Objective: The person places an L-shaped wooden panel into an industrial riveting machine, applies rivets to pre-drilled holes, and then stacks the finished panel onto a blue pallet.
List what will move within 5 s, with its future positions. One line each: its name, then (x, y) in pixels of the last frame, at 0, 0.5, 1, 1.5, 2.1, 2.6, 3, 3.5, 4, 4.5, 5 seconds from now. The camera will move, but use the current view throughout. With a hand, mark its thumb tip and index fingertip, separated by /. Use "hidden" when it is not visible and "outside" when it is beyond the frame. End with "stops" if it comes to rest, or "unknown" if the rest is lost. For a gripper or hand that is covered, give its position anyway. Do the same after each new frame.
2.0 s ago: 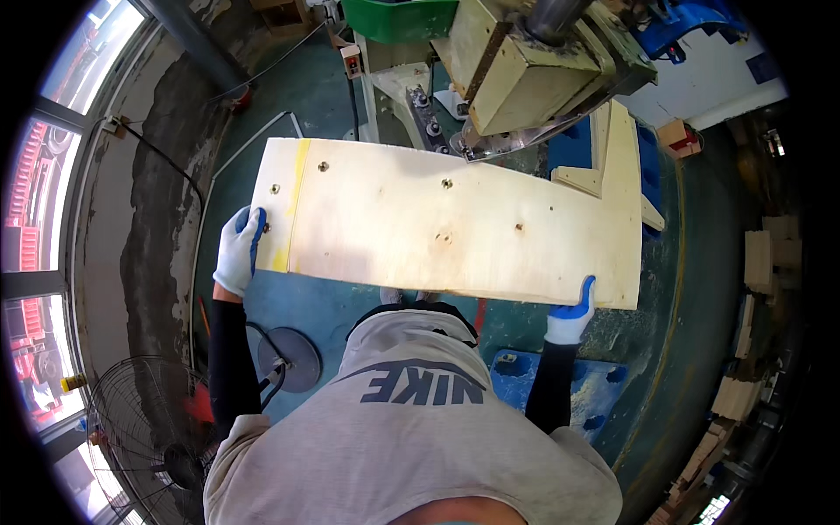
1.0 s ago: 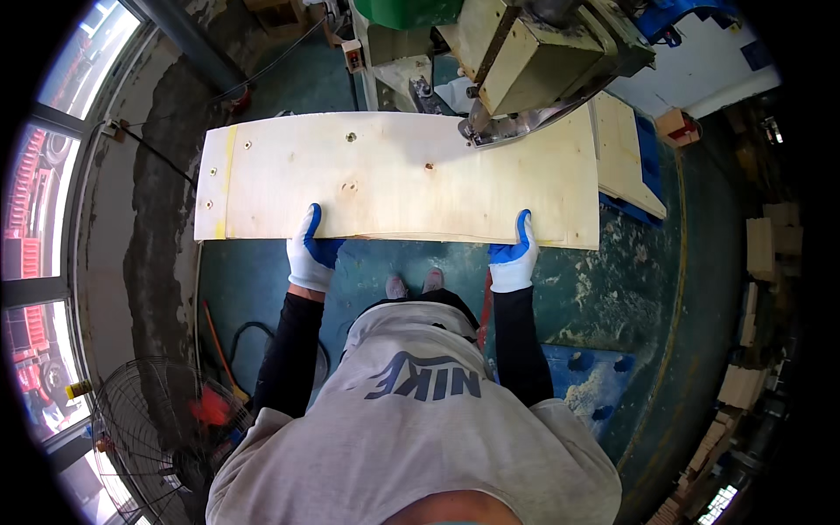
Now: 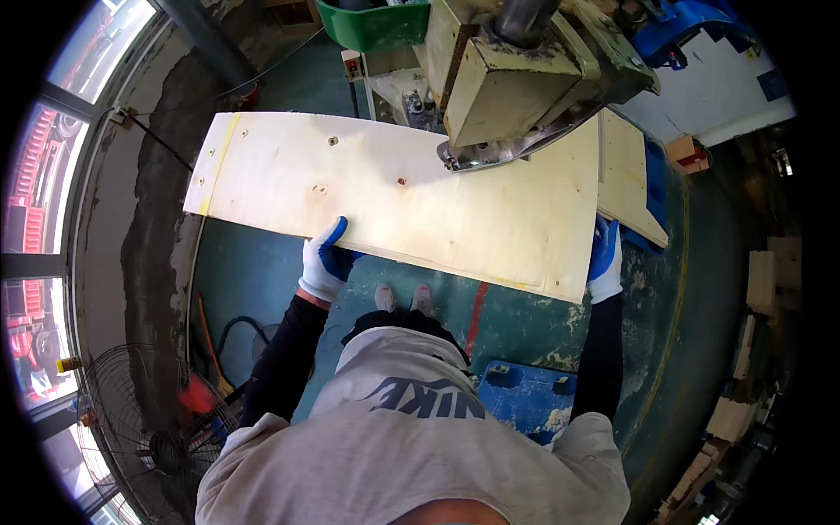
L-shaped plywood panel: (413, 203) (345, 258) (301, 241) (297, 230) (294, 218) (285, 211) (214, 259) (223, 250) (215, 232) (215, 308) (284, 311)
left hand: (344, 216)/(355, 207) (260, 272)/(257, 252) (222, 259)/(226, 241) (234, 241)/(230, 226) (273, 246)/(271, 226) (276, 238)/(275, 221) (189, 269)/(199, 249) (200, 258)/(206, 241) (200, 247)/(209, 231) (186, 317)/(201, 292) (263, 323)/(249, 313)
right hand: (614, 227)/(595, 214) (524, 263)/(519, 254) (485, 227)/(480, 220) (471, 211)/(467, 203) (473, 211)/(469, 203) (455, 231)/(453, 222) (418, 219)/(412, 213) (413, 207)/(403, 205) (412, 209)/(404, 211) (395, 266)/(384, 271) (667, 130)/(656, 125)

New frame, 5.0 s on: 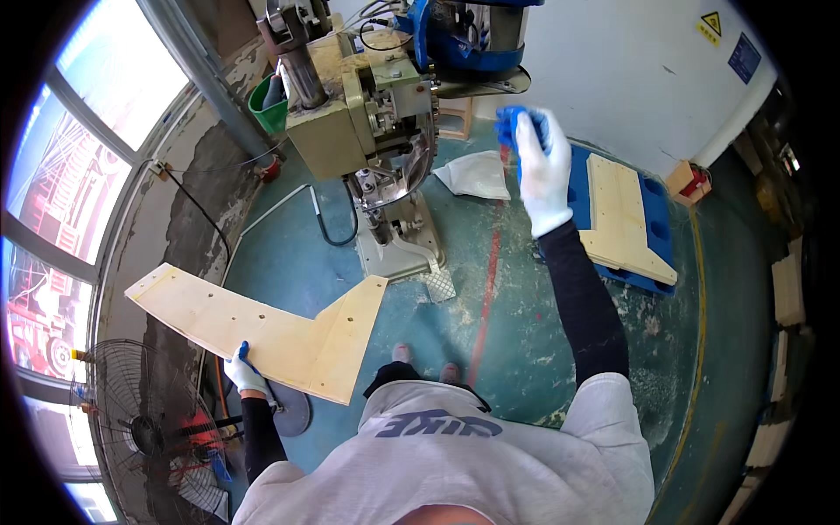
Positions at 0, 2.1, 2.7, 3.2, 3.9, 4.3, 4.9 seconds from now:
L-shaped plywood panel: (262, 339) (616, 265) (682, 221) (641, 221) (635, 222) stops
left hand: (243, 343)/(235, 336) (612, 259)/(603, 251) (670, 243)/(662, 232) (634, 251)/(626, 241) (656, 263)/(650, 256) (654, 268)/(646, 262) (657, 266)/(652, 259)
right hand: (519, 120)/(511, 121) (671, 269)/(669, 267) (693, 234)/(694, 233) (652, 231)/(652, 230) (651, 282)/(643, 287) (650, 283)/(642, 279) (652, 282)/(644, 281)

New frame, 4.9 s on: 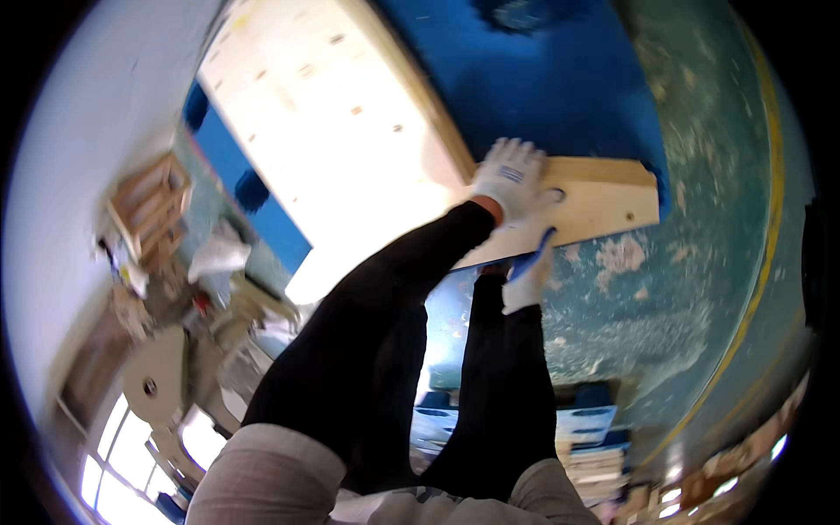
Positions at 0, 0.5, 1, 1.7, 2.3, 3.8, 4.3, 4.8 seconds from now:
L-shaped plywood panel: (374, 144) (382, 32) stops
L-shaped plywood panel: hidden hidden hidden hidden hidden (477, 484) (475, 490) (377, 494)
left hand: (554, 188)/(536, 147) (372, 275)/(383, 279) (349, 289)/(361, 276) (348, 285)/(360, 274) (341, 284)/(352, 276) (448, 453)/(461, 459) (462, 464)/(465, 470) outside/(394, 520)
right hand: (553, 233)/(532, 221) (368, 242)/(372, 208) (327, 267)/(325, 239) (336, 268)/(330, 242) (327, 268)/(329, 246) (402, 450)/(407, 443) (411, 458)/(414, 452) (388, 492)/(385, 480)

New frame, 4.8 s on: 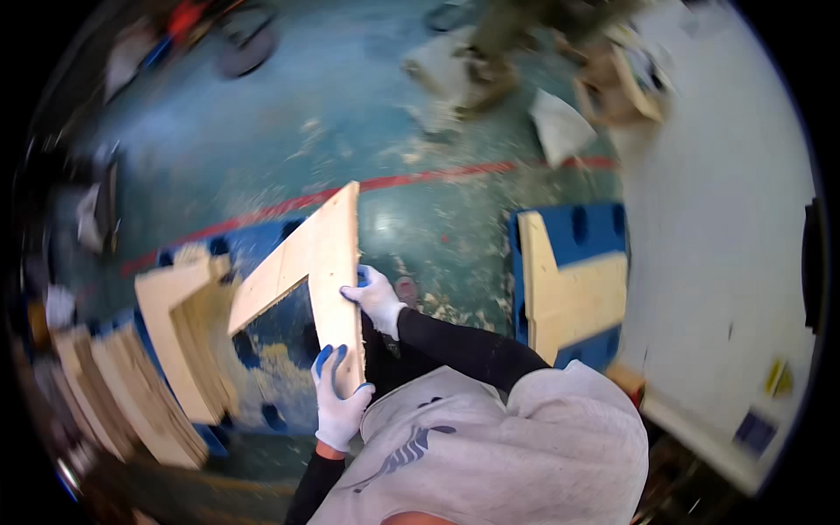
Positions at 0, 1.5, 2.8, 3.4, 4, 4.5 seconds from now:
L-shaped plywood panel: (304, 252) (527, 144) (432, 66) (434, 62) (369, 95) (370, 58)
left hand: (367, 390)/(342, 352) (466, 130)/(450, 116) (357, 18)/(355, 21) (348, 14)/(349, 14) (264, 50)/(272, 27) (268, 10)/outside
right hand: (341, 287)/(346, 268) (631, 204)/(650, 188) (534, 158)/(537, 162) (550, 176)/(551, 176) (460, 214)/(456, 188) (480, 221)/(481, 196)

